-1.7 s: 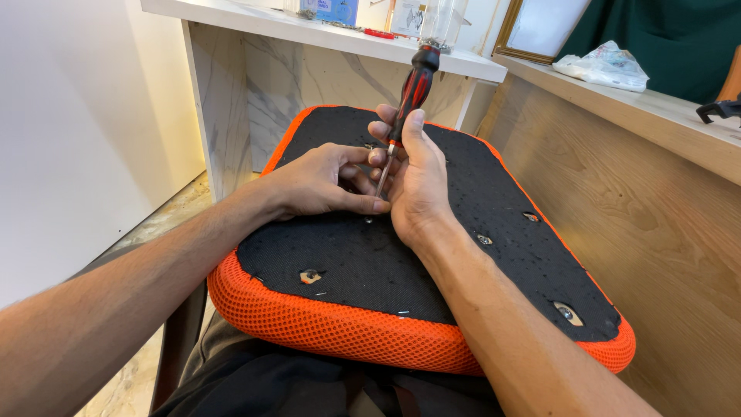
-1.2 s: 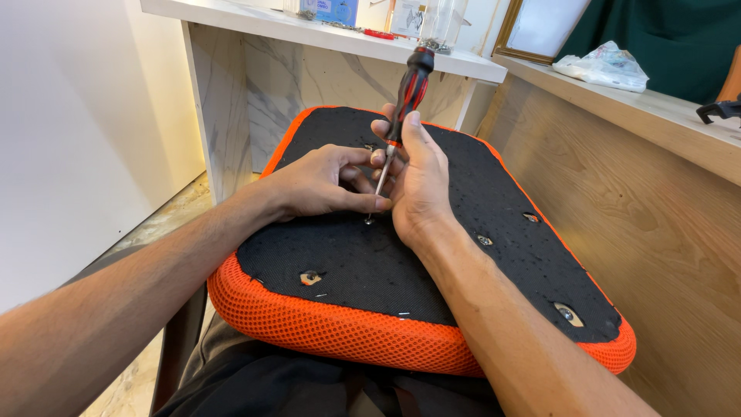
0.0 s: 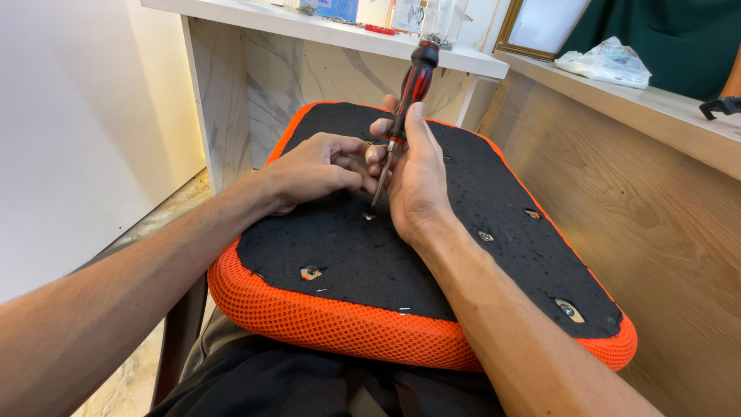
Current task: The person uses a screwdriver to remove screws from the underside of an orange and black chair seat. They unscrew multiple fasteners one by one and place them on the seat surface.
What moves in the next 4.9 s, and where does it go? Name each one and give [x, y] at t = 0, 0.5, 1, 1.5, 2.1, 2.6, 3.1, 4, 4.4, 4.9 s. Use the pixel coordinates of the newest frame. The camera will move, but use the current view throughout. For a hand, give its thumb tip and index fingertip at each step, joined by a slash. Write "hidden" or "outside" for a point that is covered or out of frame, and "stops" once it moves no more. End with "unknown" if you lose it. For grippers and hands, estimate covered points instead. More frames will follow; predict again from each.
red and black screwdriver: [401, 125] [415, 134] [411, 133] [413, 134] [405, 127] [404, 127] [426, 131] [415, 146] [430, 150] [428, 145]
right hand: [423, 110]/[391, 106] [439, 103]/[396, 114] [442, 108]/[395, 108] [438, 108]/[402, 106] [430, 106]/[395, 106] [424, 101]/[391, 113] [422, 99]/[390, 106] [434, 113]/[414, 117] [462, 115]/[435, 118] [453, 110]/[430, 112]

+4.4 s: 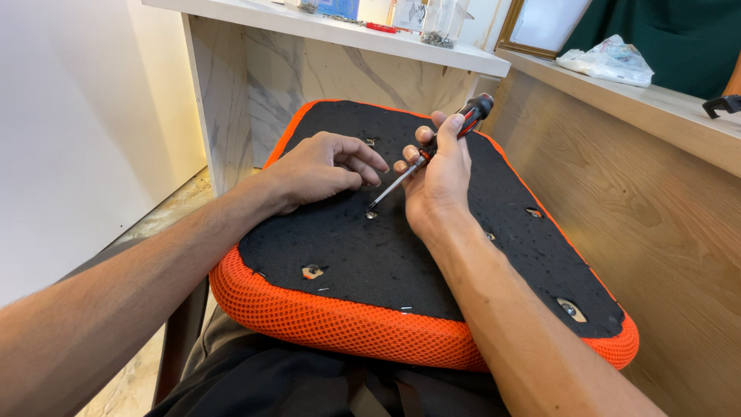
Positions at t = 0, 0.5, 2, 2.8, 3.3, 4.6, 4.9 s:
red and black screwdriver: [431, 148] [429, 143] [428, 136] [416, 131] [415, 131] [416, 136] [424, 148]
left hand: [354, 183]/[381, 168] [353, 182]/[381, 168] [372, 190]/[387, 178] [359, 174]/[377, 157] stops
right hand: [462, 113]/[436, 116] [454, 108]/[430, 110] [434, 105]/[431, 95] [444, 102]/[398, 104] [438, 107]/[402, 109] [437, 105]/[413, 112] [452, 118]/[427, 120]

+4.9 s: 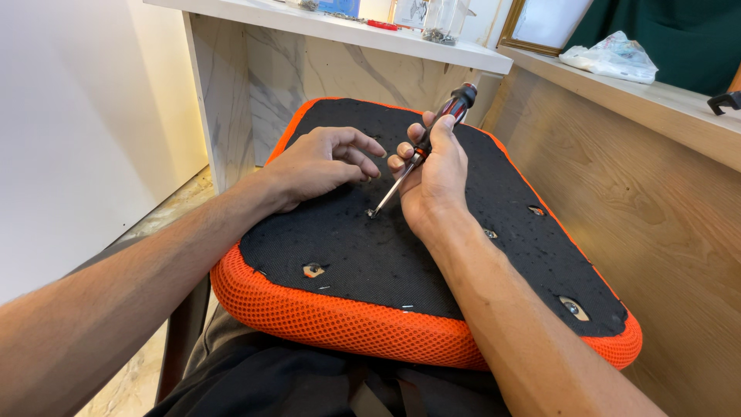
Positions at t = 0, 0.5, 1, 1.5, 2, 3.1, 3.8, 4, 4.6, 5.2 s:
red and black screwdriver: [425, 146] [428, 147] [432, 151] [426, 135] [408, 119] [415, 121] [422, 128] [420, 138] [419, 129] [419, 126]
right hand: [453, 115]/[428, 117] [448, 122]/[435, 118] [450, 125]/[439, 126] [431, 110]/[428, 109] [432, 99]/[394, 94] [426, 103]/[403, 105] [420, 97]/[415, 108] [458, 108]/[424, 109] [432, 101]/[416, 105] [428, 102]/[407, 103]

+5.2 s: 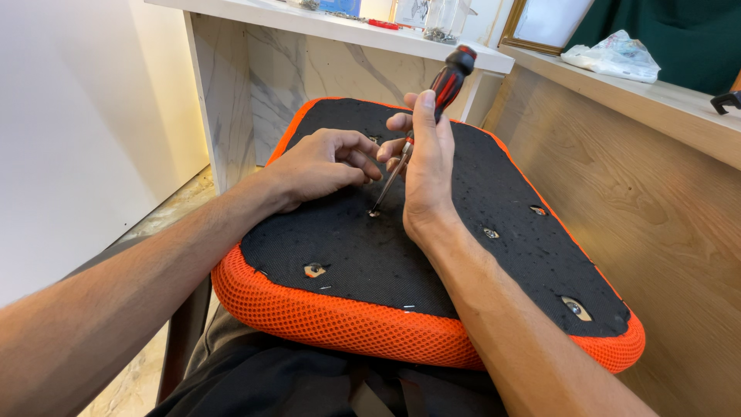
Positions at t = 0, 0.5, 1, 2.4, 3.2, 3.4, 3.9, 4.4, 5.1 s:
red and black screwdriver: [421, 125] [417, 124] [411, 122] [420, 124] [404, 116] [412, 119] [424, 128] [418, 125] [414, 123]
right hand: [431, 101]/[410, 103] [427, 100]/[404, 101] [421, 101]/[403, 100] [404, 103]/[396, 107] [420, 99]/[393, 97] [422, 100]/[401, 111] [430, 99]/[414, 108] [436, 101]/[407, 103] [449, 98]/[394, 96]

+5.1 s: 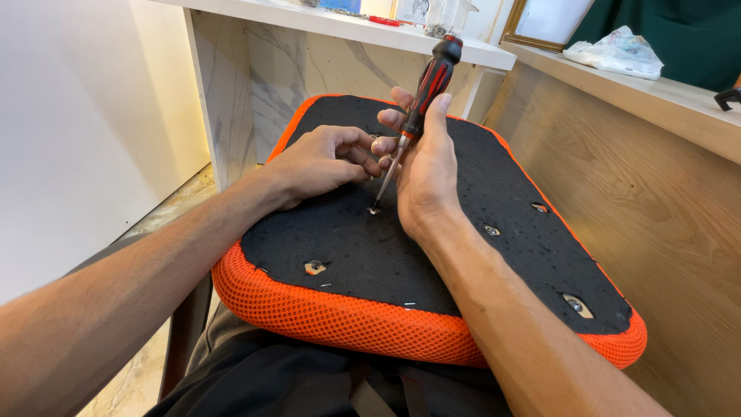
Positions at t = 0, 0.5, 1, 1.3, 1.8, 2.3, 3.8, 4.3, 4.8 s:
red and black screwdriver: [415, 119] [413, 120] [426, 126] [403, 114] [410, 115] [414, 117] [425, 123] [437, 128] [416, 116]
right hand: [450, 95]/[395, 93] [442, 90]/[398, 103] [431, 92]/[417, 93] [431, 94]/[396, 95] [417, 96]/[405, 110] [441, 96]/[401, 93] [429, 94]/[410, 101] [418, 101]/[415, 109] [421, 93]/[411, 105]

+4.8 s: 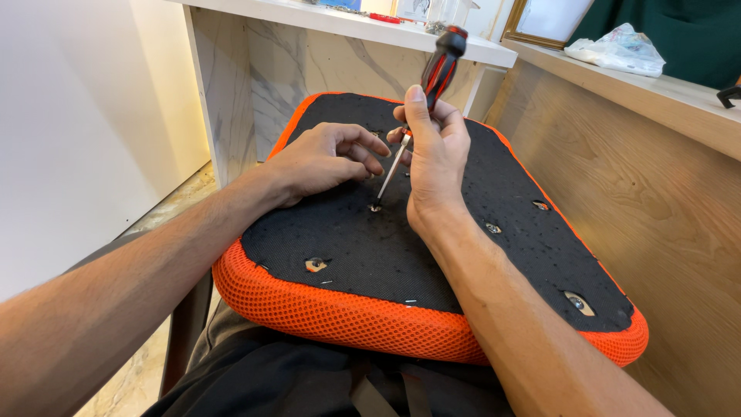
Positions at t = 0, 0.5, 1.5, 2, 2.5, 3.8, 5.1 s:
red and black screwdriver: [417, 114] [409, 110] [410, 116] [409, 116] [415, 118] [413, 113] [440, 132]
right hand: [422, 91]/[412, 102] [410, 91]/[403, 102] [426, 95]/[401, 97] [431, 97]/[401, 94] [436, 95]/[404, 92] [404, 91]/[404, 101] [440, 97]/[427, 113]

